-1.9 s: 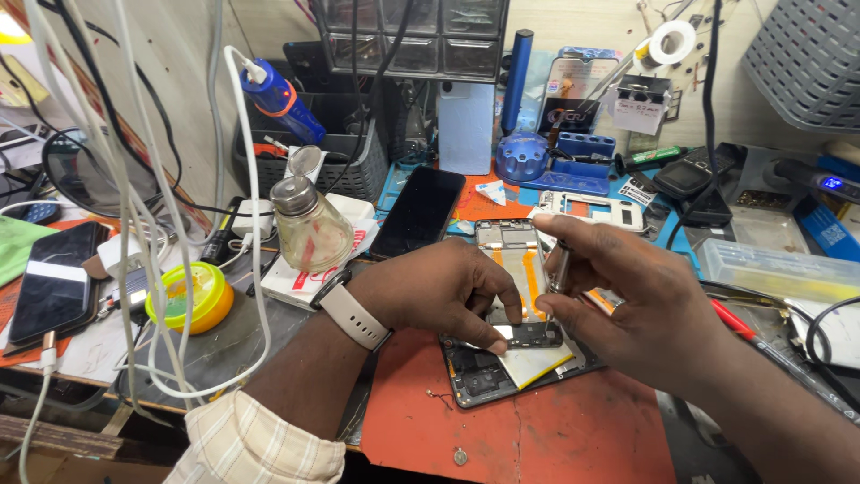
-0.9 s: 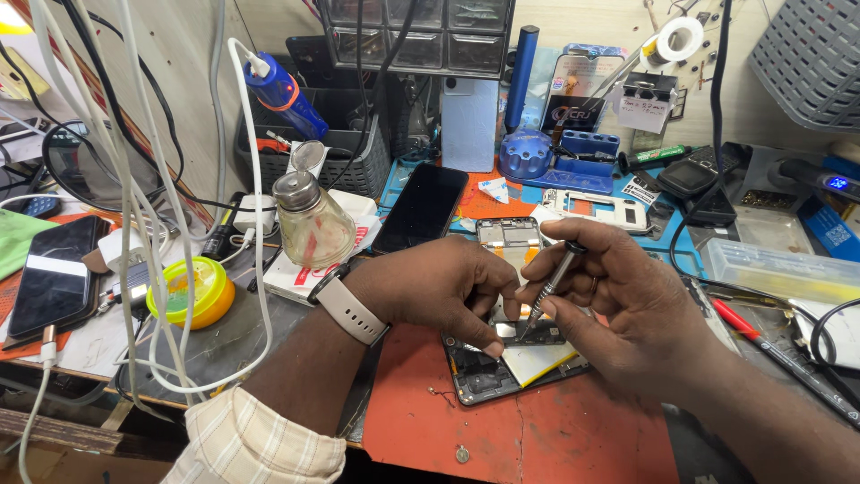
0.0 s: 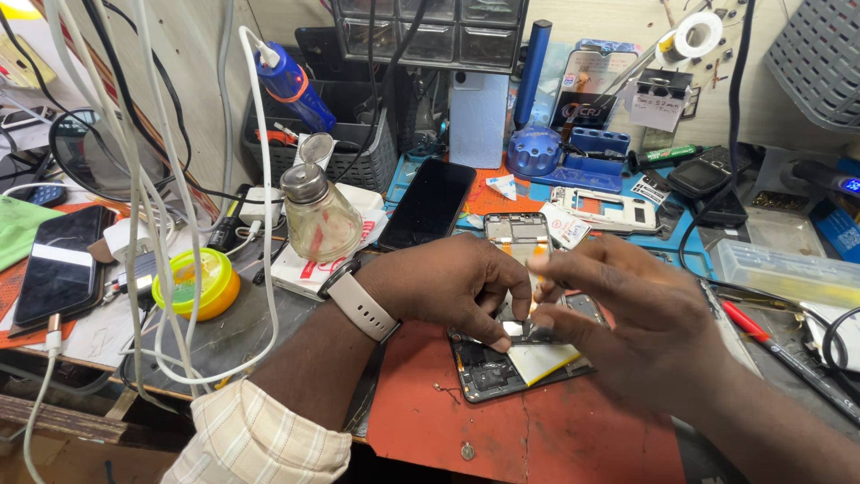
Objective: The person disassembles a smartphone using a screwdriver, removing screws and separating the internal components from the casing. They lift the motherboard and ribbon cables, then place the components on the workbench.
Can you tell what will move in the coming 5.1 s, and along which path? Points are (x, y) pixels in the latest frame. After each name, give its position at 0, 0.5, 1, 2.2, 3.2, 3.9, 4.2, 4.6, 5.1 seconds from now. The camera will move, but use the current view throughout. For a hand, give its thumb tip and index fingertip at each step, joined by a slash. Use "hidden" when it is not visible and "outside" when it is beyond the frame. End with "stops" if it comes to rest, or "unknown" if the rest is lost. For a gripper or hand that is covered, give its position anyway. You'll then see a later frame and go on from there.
silver precision screwdriver: (548, 296) (544, 298) (543, 296) (539, 295) (574, 280) (560, 286) (554, 291) (541, 304) (547, 313)
left hand: (501, 356)/(514, 320) (501, 355)/(515, 322) (501, 357)/(517, 322) (499, 355)/(512, 321) (496, 361)/(480, 332) (507, 338)/(524, 322) (507, 340)/(519, 315) (505, 341)/(503, 316) (502, 335)/(527, 317)
right hand: (547, 321)/(536, 258) (547, 331)/(537, 255) (542, 322)/(536, 238) (530, 337)/(532, 233) (576, 301)/(570, 220) (558, 317)/(559, 234) (557, 321)/(549, 240) (561, 327)/(534, 268) (558, 326)/(531, 289)

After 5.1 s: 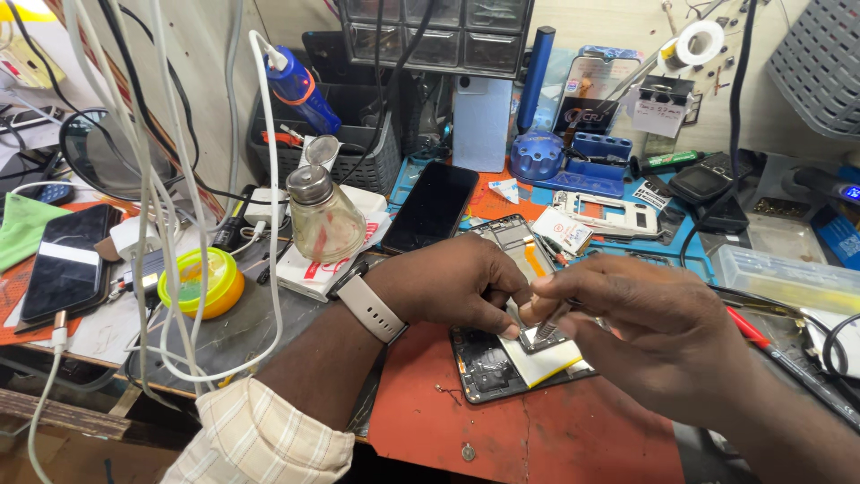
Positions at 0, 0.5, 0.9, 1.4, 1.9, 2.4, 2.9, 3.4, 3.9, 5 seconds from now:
silver precision screwdriver: (552, 317) (549, 309) (545, 309) (548, 303) (577, 283) (569, 277) (556, 286) (554, 284) (539, 300) (544, 288)
left hand: (506, 339)/(531, 321) (508, 340)/(519, 322) (509, 339)/(528, 324) (509, 340)/(529, 326) (506, 351)/(522, 325) (500, 356)/(501, 331) (506, 325)/(511, 317) (506, 327)/(515, 318) stops
right hand: (563, 330)/(537, 292) (572, 332)/(541, 260) (551, 328)/(529, 253) (560, 328)/(544, 247) (573, 315)/(581, 227) (565, 307)/(577, 219) (550, 317)/(553, 236) (553, 315)/(552, 233) (546, 328)/(532, 277) (533, 307)/(532, 237)

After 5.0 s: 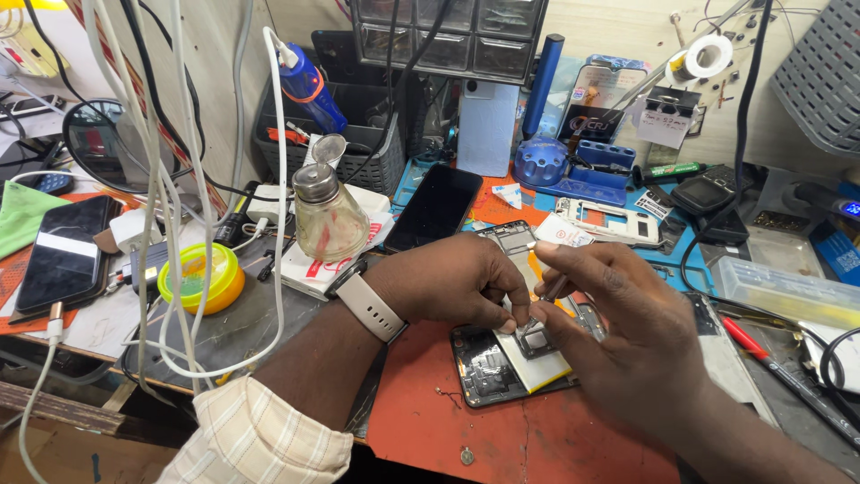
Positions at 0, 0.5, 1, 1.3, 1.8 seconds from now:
silver precision screwdriver: (551, 293) (570, 281) (625, 256) (610, 269) (611, 267)
left hand: (506, 331)/(521, 324) (506, 342)/(517, 327) (505, 366)/(480, 332) (525, 371)/(510, 324) (511, 357)/(494, 323)
right hand: (538, 312)/(541, 242) (568, 307)/(584, 220) (625, 270)/(642, 191) (609, 285)/(606, 219) (611, 281)/(615, 215)

